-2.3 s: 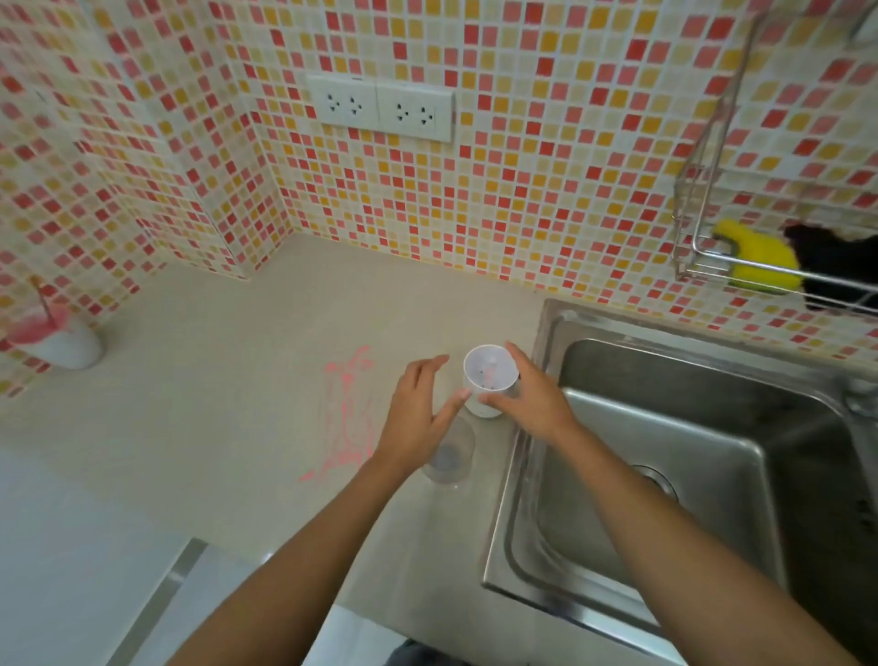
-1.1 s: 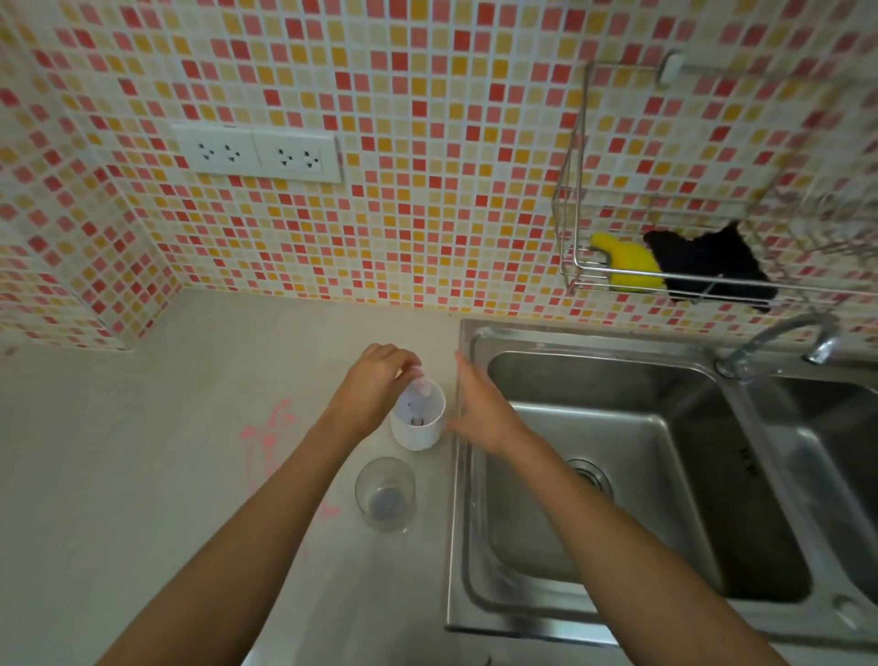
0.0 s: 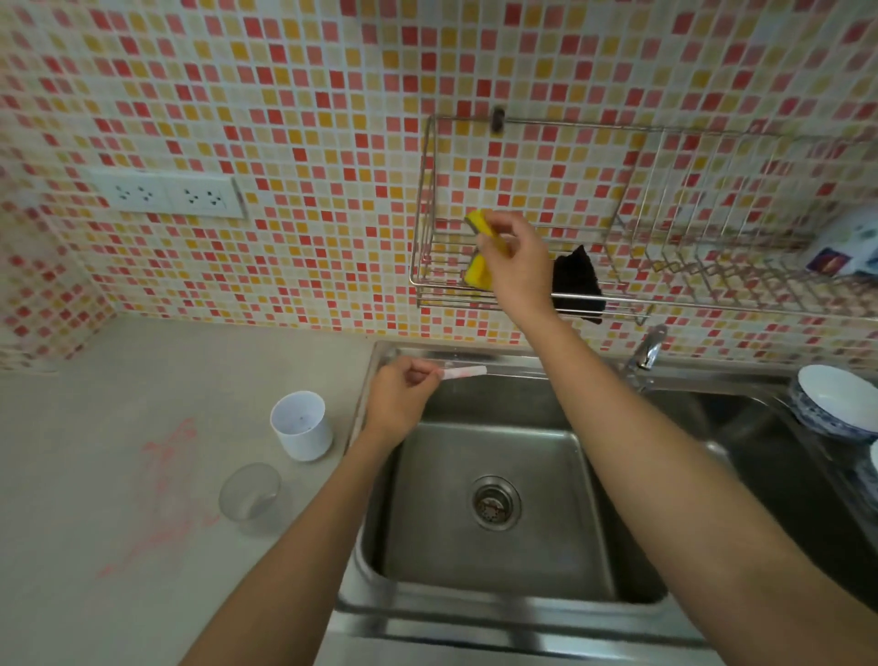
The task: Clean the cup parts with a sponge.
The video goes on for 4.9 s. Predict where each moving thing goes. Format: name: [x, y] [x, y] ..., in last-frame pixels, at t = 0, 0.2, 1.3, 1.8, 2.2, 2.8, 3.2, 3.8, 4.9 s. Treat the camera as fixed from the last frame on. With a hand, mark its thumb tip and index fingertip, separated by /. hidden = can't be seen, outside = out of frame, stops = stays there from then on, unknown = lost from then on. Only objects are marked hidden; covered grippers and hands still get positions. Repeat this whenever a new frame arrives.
small white stick: [461, 372] [489, 367] [550, 379] [544, 386] [542, 387] [538, 389] [550, 391] [569, 390] [636, 392]
yellow and green sponge: [480, 250] [521, 321] [557, 399] [545, 389] [541, 396] [547, 401] [559, 411] [584, 396] [622, 405]
left hand: [439, 372]/[437, 370] [464, 368]/[464, 367] [542, 375]/[539, 376] [546, 388]/[543, 384] [531, 389]/[538, 387] [540, 390]/[539, 386] [540, 391]/[538, 386] [554, 385]/[552, 392] [628, 384]/[625, 377]
right hand: [480, 235]/[483, 219] [526, 310]/[524, 288] [559, 398]/[560, 367] [559, 412]/[551, 385] [552, 413]/[546, 378] [553, 410]/[545, 381] [558, 415]/[560, 384] [586, 404]/[585, 380] [625, 397]/[629, 375]

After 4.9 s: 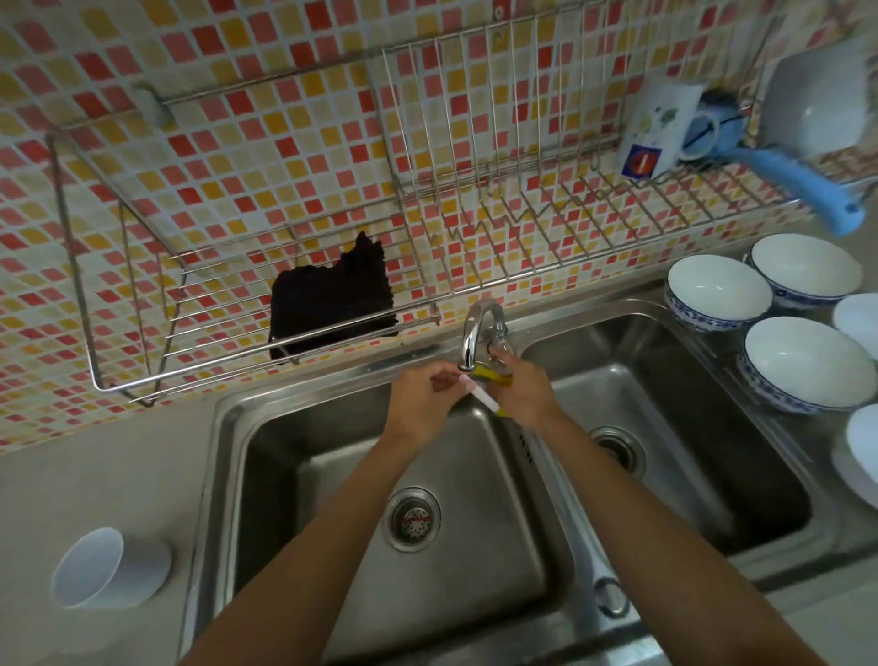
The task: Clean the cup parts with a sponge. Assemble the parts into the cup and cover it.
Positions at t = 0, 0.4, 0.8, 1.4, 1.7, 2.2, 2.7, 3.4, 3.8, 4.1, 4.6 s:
small white stick: [477, 391] [472, 411] [475, 411] [402, 446] [396, 456] [423, 444] [400, 452] [342, 543] [242, 484] [141, 486] [12, 535]
yellow and green sponge: [494, 386] [541, 430] [519, 450] [480, 444] [482, 429] [495, 394] [527, 396] [458, 484] [236, 392] [208, 309] [217, 323]
left hand: [468, 384]/[465, 375] [460, 396]/[465, 379] [464, 397]/[468, 380] [385, 436]/[383, 418] [377, 447]/[375, 427] [402, 435]/[401, 421] [394, 461]/[391, 450] [336, 535]/[337, 526] [224, 478]/[226, 464] [117, 477]/[118, 466] [12, 533]/[18, 525]
right hand: [486, 384]/[487, 353] [539, 410]/[529, 404] [514, 431]/[509, 424] [465, 427]/[461, 413] [471, 410]/[460, 420] [481, 368]/[474, 367] [516, 384]/[507, 393] [458, 498]/[458, 486] [203, 383]/[230, 366] [184, 298]/[214, 288] [106, 419]/[93, 369]

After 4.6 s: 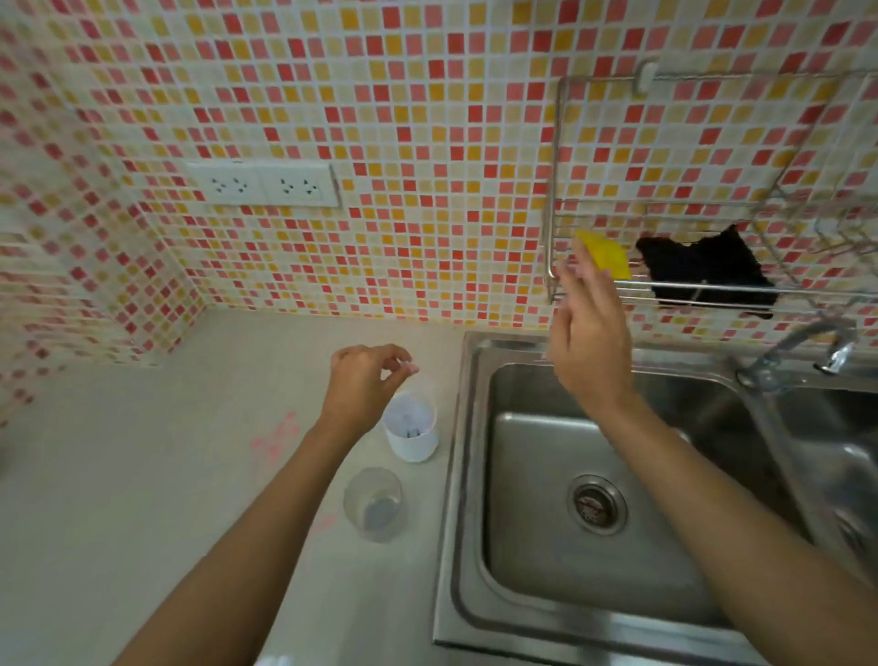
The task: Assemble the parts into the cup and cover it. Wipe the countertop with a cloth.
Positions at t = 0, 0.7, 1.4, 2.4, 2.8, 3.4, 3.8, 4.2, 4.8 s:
white cylindrical cup cover: [410, 426] [411, 426] [437, 452] [370, 466] [372, 469] [386, 466] stops
small white stick: [409, 365] [404, 420] hidden hidden hidden hidden hidden hidden hidden
left hand: [415, 363]/[408, 360] [399, 396]/[399, 393] [348, 538]/[351, 471] [400, 505]/[377, 449] [402, 500]/[370, 451] [360, 517]/[352, 449] [409, 459]/[383, 412] [612, 295]/[586, 237] [635, 255]/[603, 216]
right hand: [561, 299]/[563, 259] [387, 453]/[418, 403] [437, 490]/[441, 422] [352, 466]/[356, 416] [383, 437]/[378, 425] [397, 427]/[416, 395] [527, 479]/[543, 435] [699, 298]/[723, 250] [664, 269]/[668, 250]

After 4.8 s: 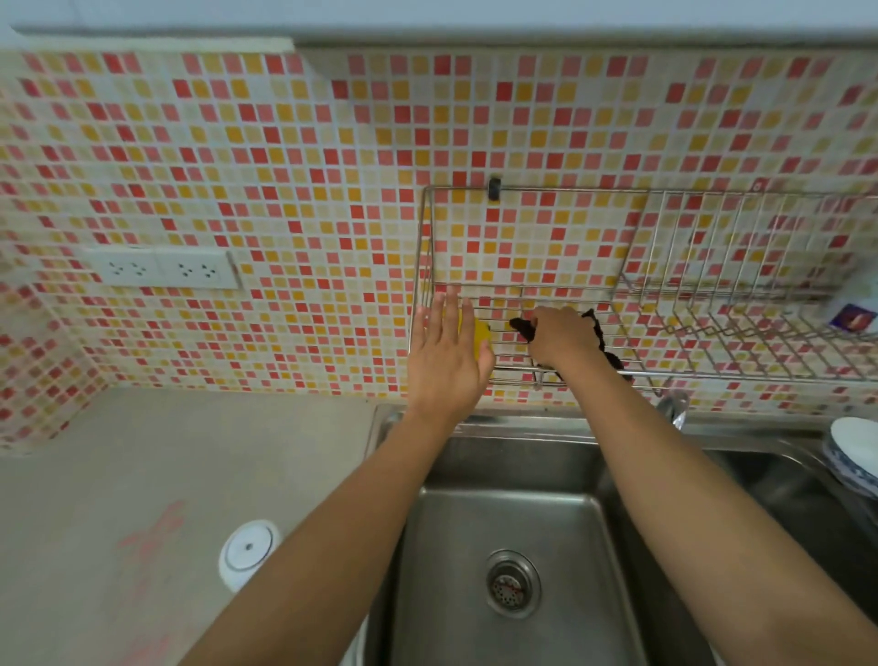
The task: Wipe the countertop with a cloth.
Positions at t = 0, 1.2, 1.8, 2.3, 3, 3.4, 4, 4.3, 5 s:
white cylindrical cup cover: [251, 556] [253, 561] [86, 521] outside outside outside outside outside outside
black cloth: [573, 341] [336, 645] [308, 532] [252, 543] [184, 597] [188, 615] [226, 465] [105, 657] [102, 610]
left hand: [486, 339]/[464, 302] [260, 615]/[258, 532] [107, 563]/[83, 497] [27, 573]/[6, 523] outside [9, 552]/outside outside [11, 534]/outside [19, 522]/outside
right hand: [532, 347]/[537, 328] [282, 650]/[309, 622] [243, 535]/[286, 501] [196, 547]/[223, 514] [119, 598]/[154, 557] [124, 616]/[161, 570] [176, 459]/[205, 436] [37, 657]/[76, 601] [39, 607]/[81, 561]

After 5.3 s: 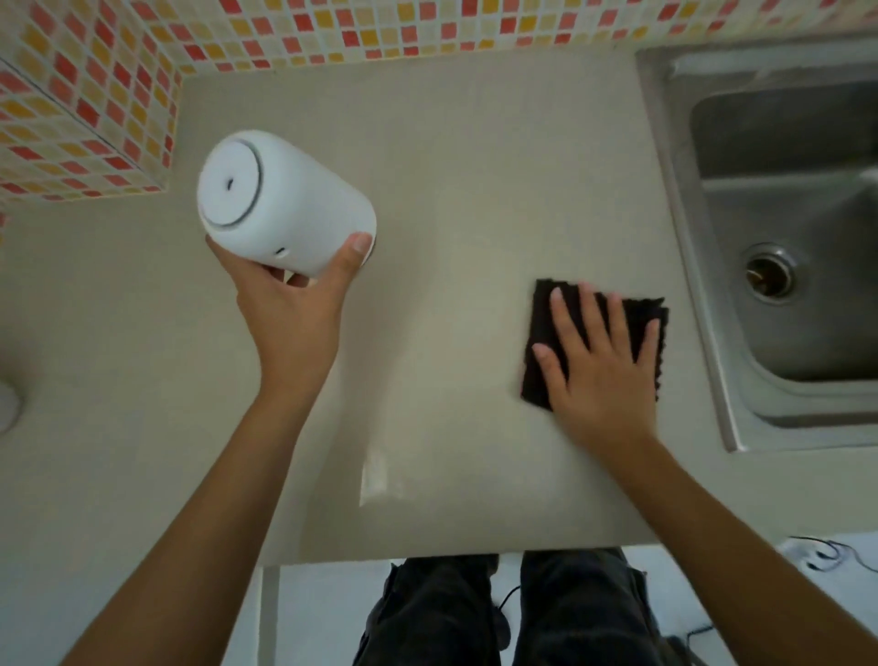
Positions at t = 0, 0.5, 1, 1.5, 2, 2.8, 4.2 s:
white cylindrical cup cover: [285, 205] [226, 201] [212, 213] [179, 209] [177, 209] [267, 199] [344, 212]
black cloth: [594, 346] [441, 241] [385, 277] [458, 352] [418, 171] [489, 126] [609, 203]
left hand: [355, 238]/[241, 206] [303, 225]/[176, 199] [284, 238]/[158, 212] [258, 236]/[136, 206] [250, 226]/[133, 201] [340, 230]/[224, 174] [401, 242]/[310, 200]
right hand: [546, 348]/[565, 296] [390, 246]/[394, 201] [330, 292]/[340, 241] [405, 375]/[402, 318] [369, 184]/[371, 140] [438, 117]/[464, 79] [556, 199]/[581, 158]

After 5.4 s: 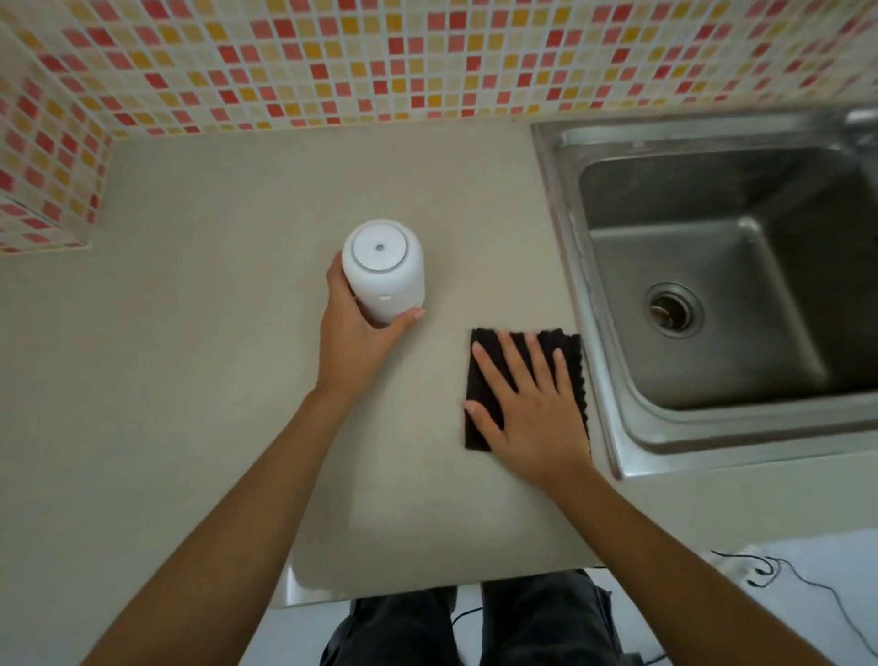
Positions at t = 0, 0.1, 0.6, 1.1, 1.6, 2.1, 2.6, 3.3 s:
black cloth: [525, 390] [526, 392] [517, 395] [609, 330] outside outside outside outside
left hand: [423, 308]/[352, 244] [422, 326]/[352, 268] [499, 350]/[475, 324] [588, 287]/[578, 279] outside outside outside outside
right hand: [474, 402]/[485, 345] [475, 402]/[486, 347] [529, 362]/[547, 328] [647, 294]/[651, 298] outside outside outside outside

